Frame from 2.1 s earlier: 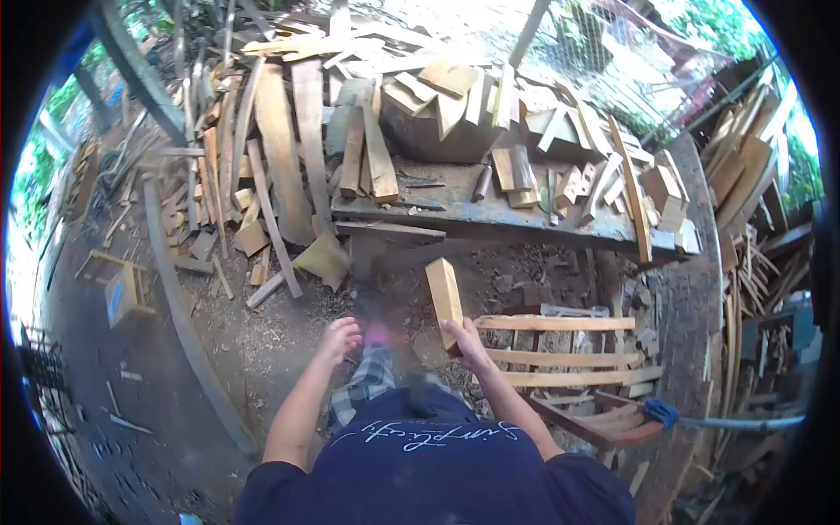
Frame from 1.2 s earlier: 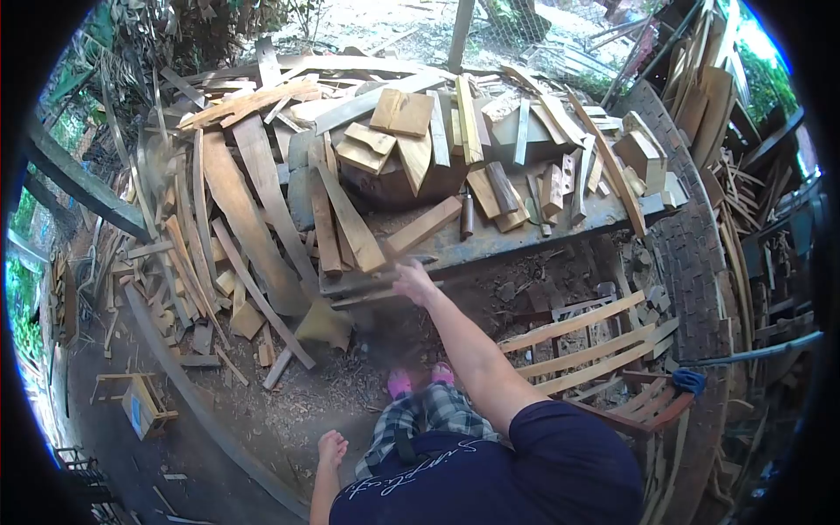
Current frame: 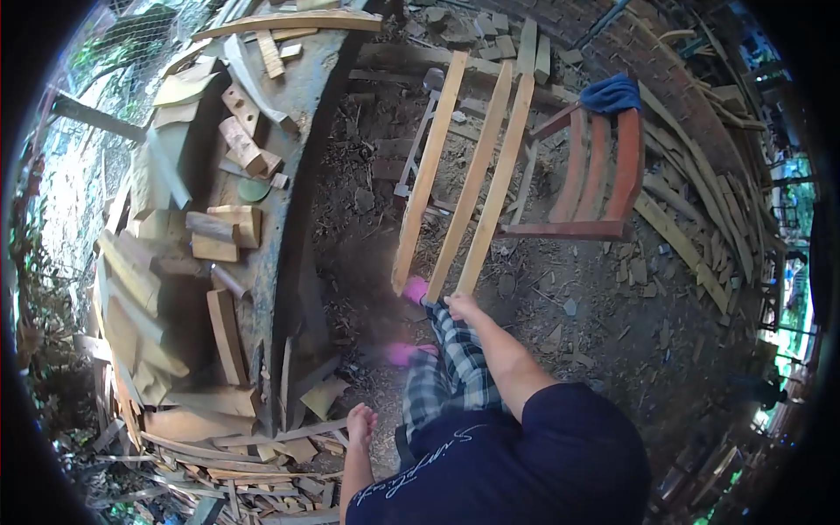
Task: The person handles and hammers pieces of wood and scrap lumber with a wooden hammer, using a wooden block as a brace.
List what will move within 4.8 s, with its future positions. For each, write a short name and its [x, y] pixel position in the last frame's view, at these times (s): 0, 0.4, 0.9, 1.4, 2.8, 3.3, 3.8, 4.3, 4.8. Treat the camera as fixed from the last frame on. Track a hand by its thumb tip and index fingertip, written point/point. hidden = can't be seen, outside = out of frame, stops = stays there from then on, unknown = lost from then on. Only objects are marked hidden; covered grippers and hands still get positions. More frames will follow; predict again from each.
long plank with rough bark edge: [428, 171] [428, 171] [428, 171] [428, 171] [422, 178] [445, 179] [443, 174] [431, 170] [433, 172]
long plank with tapered tip: [472, 181] [475, 175] [483, 190] [480, 199] [466, 165] stops
left hand: [365, 407]/[364, 403] [397, 389]/[393, 385] [397, 383]/[394, 378] [398, 386]/[395, 382] [411, 377]/[407, 372] [403, 388]/[400, 383] [399, 387]/[396, 383] [400, 378]/[397, 373] [401, 370]/[398, 366]
right hand: [442, 299]/[449, 299] [431, 257]/[456, 255] [455, 248]/[448, 257] [469, 249]/[451, 254] [405, 231]/[406, 242] [432, 240]/[417, 241] [435, 240]/[419, 251] [422, 244]/[420, 248] [458, 257]/[482, 261]

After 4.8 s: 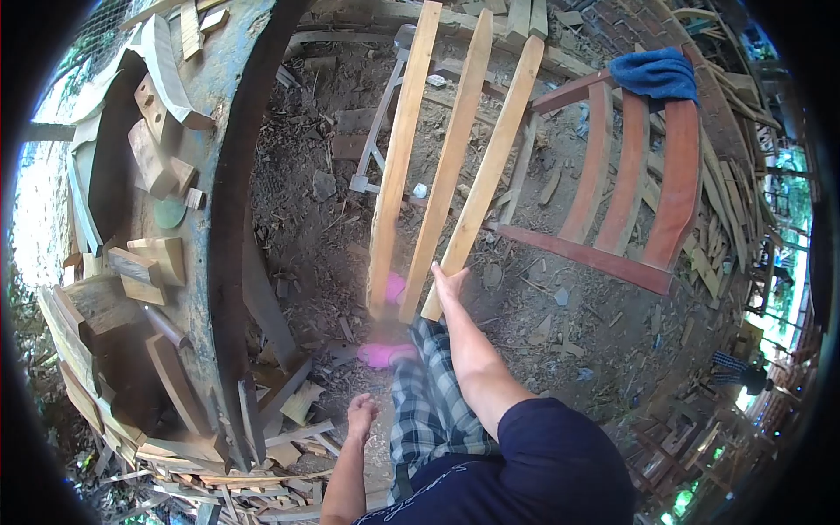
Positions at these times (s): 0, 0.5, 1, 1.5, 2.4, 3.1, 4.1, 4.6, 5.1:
long plank with tapered tip: [450, 164] [450, 164] [450, 164] [450, 164] [474, 194] [494, 225] [489, 209] [484, 191] [472, 187]
long smooth plank: [488, 177] [515, 203] [507, 213] [484, 190] [511, 199] stops
left hand: [372, 401]/[368, 394] [365, 406]/[362, 400] [363, 415]/[359, 408] [369, 419]/[364, 412] [372, 409]/[367, 402] [360, 412]/[357, 403] [350, 418]/[345, 409] [351, 411]/[347, 403] [346, 414]/[342, 407]
right hand: [434, 265]/[466, 268] [509, 274]/[474, 284] [500, 274]/[466, 284] [458, 271]/[460, 275] [461, 264]/[436, 277] [506, 266]/[471, 296] [481, 272]/[469, 277] [449, 294]/[471, 280] [441, 295]/[473, 283]

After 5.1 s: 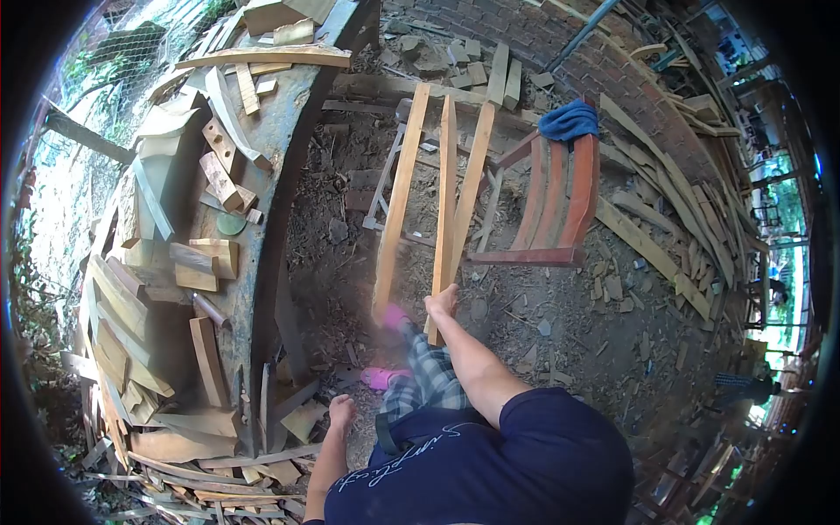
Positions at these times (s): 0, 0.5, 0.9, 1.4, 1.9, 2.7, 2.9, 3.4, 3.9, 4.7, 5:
right hand: [427, 297]/[450, 289] [428, 298]/[450, 286] [424, 297]/[446, 284] [424, 289]/[422, 286] [441, 281]/[427, 288] [449, 279]/[429, 281] [432, 282]/[425, 286] [424, 281]/[417, 286] [422, 282]/[419, 284] [435, 256]/[411, 265] [442, 256]/[417, 269]

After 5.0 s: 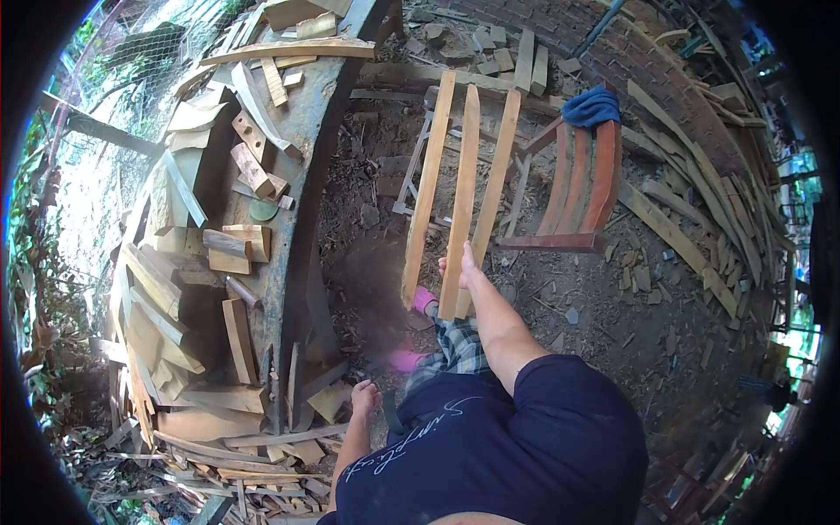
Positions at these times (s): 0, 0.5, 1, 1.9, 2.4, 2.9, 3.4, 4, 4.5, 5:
long plank with rough bark edge: [427, 186] [427, 186] [427, 186] [427, 186] [427, 186] [427, 186] [433, 197] [437, 200] [457, 224] [428, 238]
left hand: [372, 383]/[368, 378] [372, 381]/[369, 375] [375, 376]/[371, 371] [392, 371]/[390, 368] [393, 342]/[389, 339] [394, 355]/[392, 351] [402, 391]/[400, 388] [385, 392]/[382, 387] [373, 375]/[372, 369] [364, 228]/[384, 226]
right hand: [469, 240]/[444, 252] [471, 242]/[449, 256] [470, 241]/[455, 256] [438, 268]/[443, 271] [450, 259]/[452, 263] [443, 262]/[447, 265] [400, 256]/[423, 254] [426, 240]/[427, 246] [476, 286]/[463, 301] [504, 375]/[488, 395]

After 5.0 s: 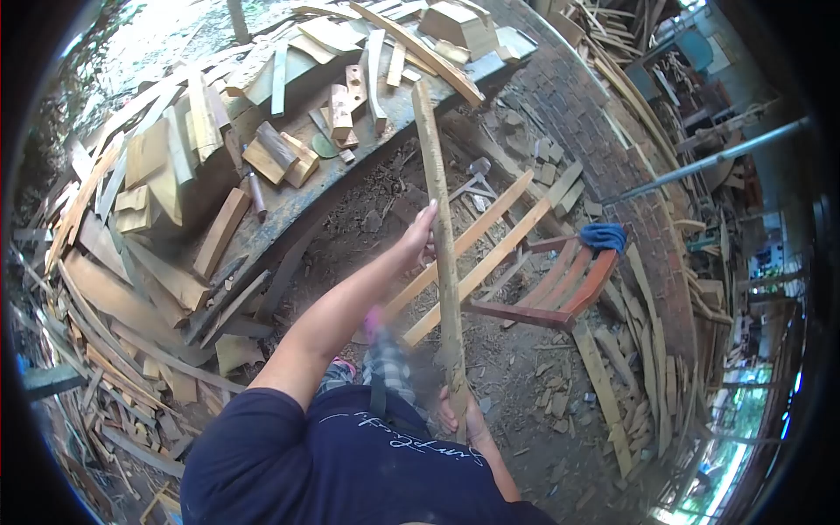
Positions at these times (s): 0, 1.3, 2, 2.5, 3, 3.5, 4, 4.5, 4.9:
long plank with rough bark edge: [444, 256] [357, 212] [338, 218] [437, 192] [501, 258] [465, 259] stops
left hand: [433, 207]/[436, 220] [267, 144]/[307, 151] [320, 149]/[314, 166] [389, 215]/[395, 225] [298, 320]/[297, 331] [321, 321]/[319, 324] [282, 346]/[283, 352] [318, 279]/[351, 277] [244, 317]/[260, 312]
right hand: [465, 383]/[443, 396] [506, 349]/[519, 337] [460, 359]/[480, 339] [444, 361]/[457, 352] [460, 332]/[469, 340] [426, 291]/[421, 302] [396, 315]/[393, 320] [316, 307]/[313, 281] [382, 336]/[386, 331]

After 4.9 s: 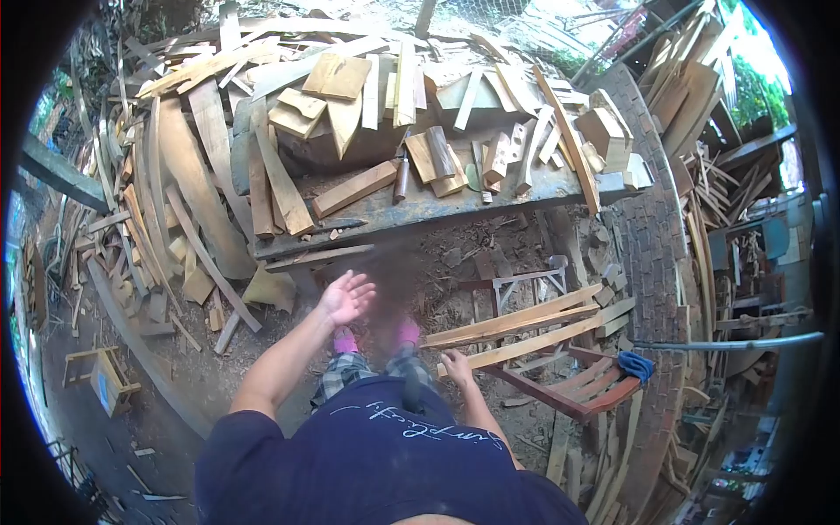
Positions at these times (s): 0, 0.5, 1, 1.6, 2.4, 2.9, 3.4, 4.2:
rectangular wooden block: [354, 189] [354, 189] [354, 189] [354, 189] [354, 189] [354, 189] [354, 189] [392, 183]
chisel with round wooden handle: [402, 180] [402, 180] [402, 180] [402, 180] [415, 152] [435, 150] [436, 152] [397, 206]
short pinkish wood block: [496, 156] [496, 156] [496, 156] [496, 156] [496, 157] [468, 156] [471, 146] [471, 147]
left hand: [349, 271]/[365, 277] [327, 302]/[338, 306] [342, 263]/[348, 267] [411, 192]/[393, 185] [423, 160]/[411, 158] [445, 147]/[437, 137] [450, 147]/[439, 140] [407, 208]/[393, 188]
right hand: [440, 355]/[443, 353] [429, 356]/[430, 358] [450, 290]/[450, 290] [525, 175]/[533, 165] [504, 163]/[519, 152] [475, 165]/[485, 149] [460, 155]/[461, 142] [402, 179]/[403, 192]

